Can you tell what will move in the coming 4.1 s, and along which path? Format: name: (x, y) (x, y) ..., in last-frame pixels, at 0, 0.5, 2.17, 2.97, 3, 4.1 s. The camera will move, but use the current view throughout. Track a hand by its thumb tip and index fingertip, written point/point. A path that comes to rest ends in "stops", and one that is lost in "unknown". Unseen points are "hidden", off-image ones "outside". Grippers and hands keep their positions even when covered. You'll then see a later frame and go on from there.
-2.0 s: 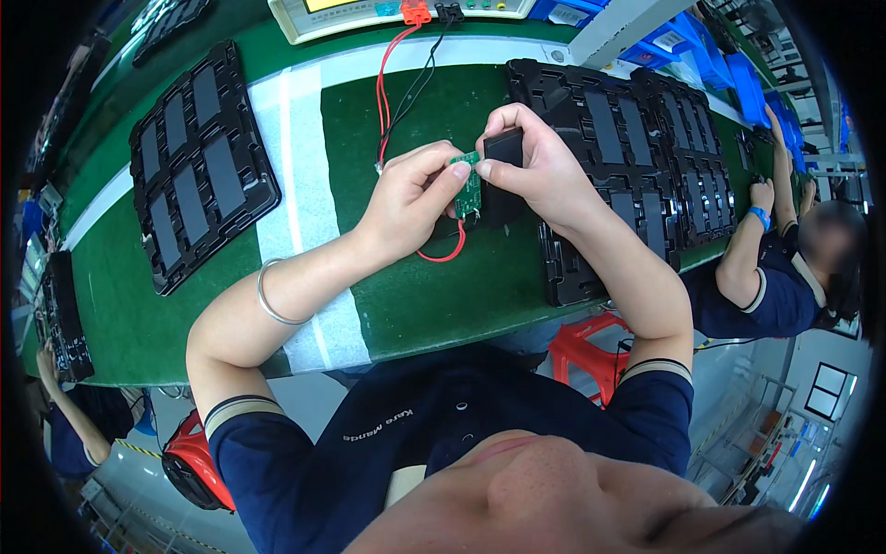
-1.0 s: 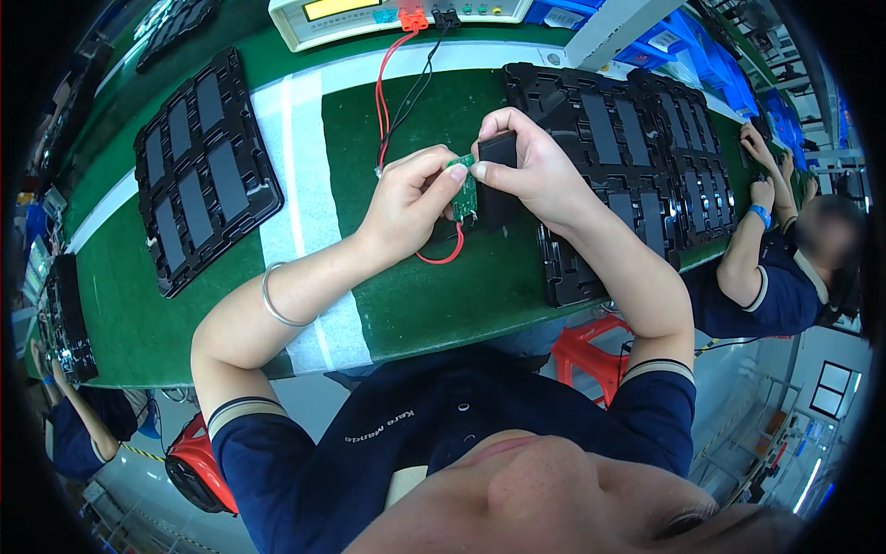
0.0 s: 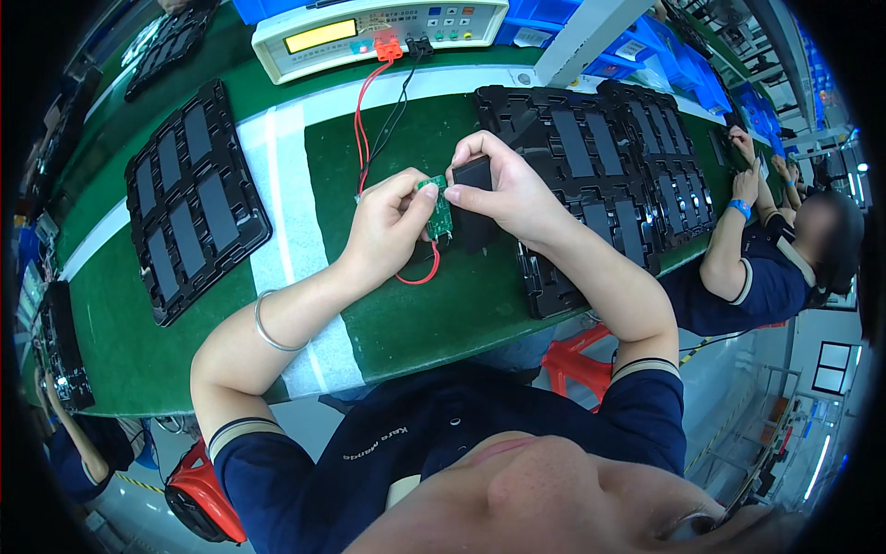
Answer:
flat black battery: (473, 202) (478, 198) (472, 201) (545, 138) (543, 138) (540, 145)
right hand: (451, 195)/(457, 166) (455, 190)/(461, 154) (449, 193)/(455, 162) (530, 113)/(535, 90) (527, 116)/(529, 92) (603, 551)/(602, 540)

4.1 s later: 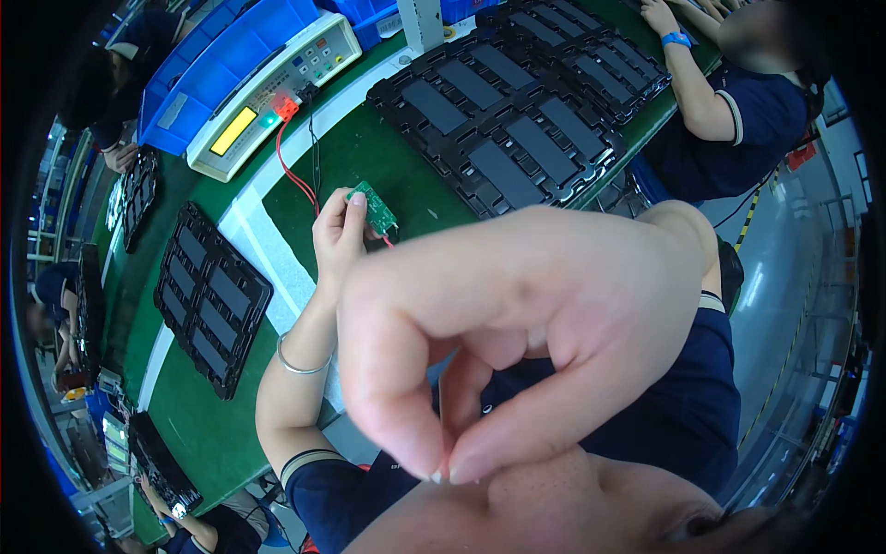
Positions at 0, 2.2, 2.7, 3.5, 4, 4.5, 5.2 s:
green circuit board with wires: (375, 209) (379, 207) (380, 211) (382, 210) (383, 210) (389, 209) (397, 207)
flat black battery: (435, 107) (435, 107) (435, 107) (435, 107) (373, 99) (116, 158) hidden
black plastic tray of batteries: (496, 127) (496, 127) (496, 127) (496, 127) (498, 121) (435, 118) outside
left hand: (361, 195)/(371, 205) (366, 193)/(375, 204) (369, 196)/(379, 206) (370, 195)/(379, 205) (369, 195)/(378, 207) (374, 197)/(378, 201) (390, 191)/(394, 204)
right hand: (482, 470)/(427, 441) (496, 467)/(457, 439) (605, 146)/(615, 128) (605, 142)/(621, 135) (610, 120)/(599, 104) (609, 93)/(570, 66) outside

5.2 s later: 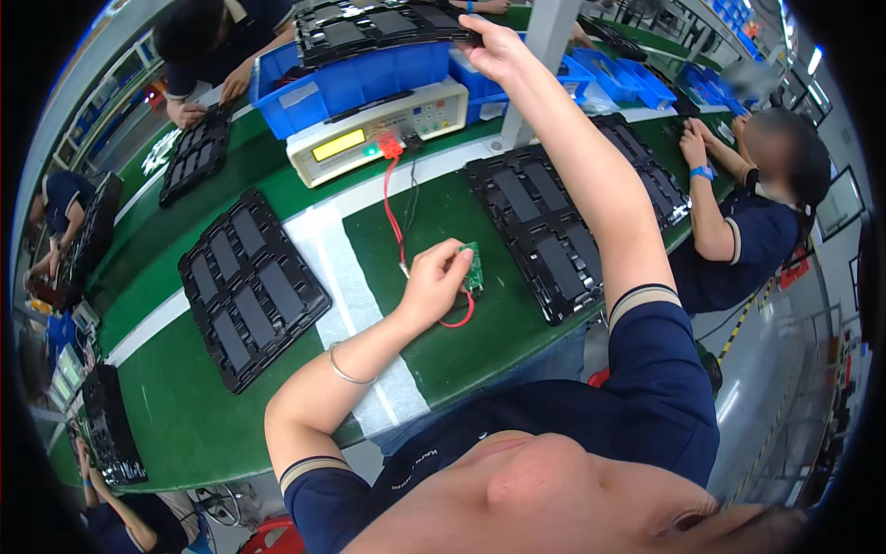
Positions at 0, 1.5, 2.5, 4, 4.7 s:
flat black battery: (516, 195) (516, 192) (483, 244) (524, 180) (513, 196)
right hand: (461, 15)/(460, 14) (498, 182)/(495, 165) (468, 249)/(467, 222) (507, 165)/(506, 150) (519, 154)/(525, 152)

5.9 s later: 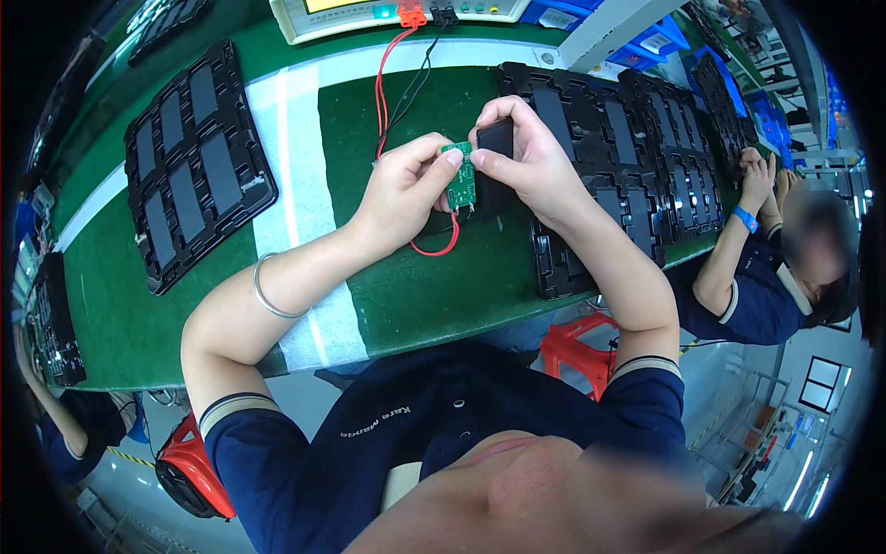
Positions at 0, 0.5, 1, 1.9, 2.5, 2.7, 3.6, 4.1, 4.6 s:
flat black battery: (494, 168) (485, 170) (498, 170) (597, 130) (590, 127) stops
flat black battery: (620, 133) (620, 133) (620, 133) (624, 132) (625, 132) (631, 126) (499, 177) (501, 179) (489, 183)
right hand: (473, 158)/(482, 123) (468, 159)/(480, 128) (469, 160)/(480, 131) (590, 106)/(589, 89) (616, 86)/(618, 88) (608, 108)/(612, 74) (478, 167)/(482, 126) (478, 168)/(482, 129) (468, 169)/(474, 129)

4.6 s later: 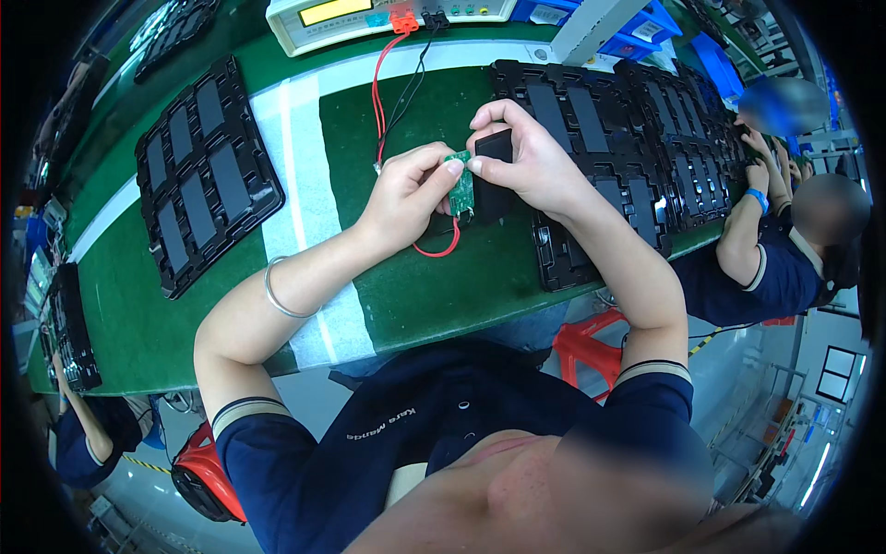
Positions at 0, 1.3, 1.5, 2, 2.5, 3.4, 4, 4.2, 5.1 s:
flat black battery: (493, 176) (625, 126) stops
flat black battery: (642, 206) (642, 206) (642, 206) (659, 222) (523, 168) (502, 172) (509, 176) (634, 165) (639, 220)
right hand: (473, 164)/(478, 126) (643, 116)/(642, 113) (643, 163)/(644, 168) (654, 209)/(661, 169) (513, 135)/(505, 103) (481, 162)/(487, 123) (498, 161)/(504, 121) (635, 143)/(653, 118) (623, 187)/(623, 174)

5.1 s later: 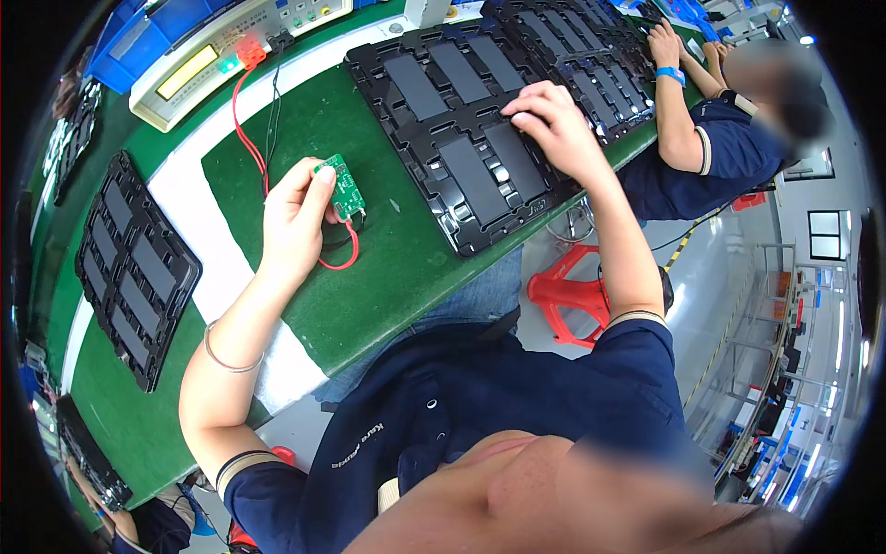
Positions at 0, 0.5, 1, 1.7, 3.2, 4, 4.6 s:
flat black battery: (516, 162) (555, 143) (518, 129) (372, 169) (446, 131) (518, 161) (526, 180)
flat black battery: (473, 180) (473, 180) (473, 180) (473, 180) (473, 180) (473, 180) (494, 179)
right hand: (517, 123)/(514, 110) (563, 131)/(555, 95) (515, 89)/(493, 75) (355, 167)/(348, 135) (435, 113)/(437, 73) (492, 132)/(485, 108) (485, 170)/(476, 133)

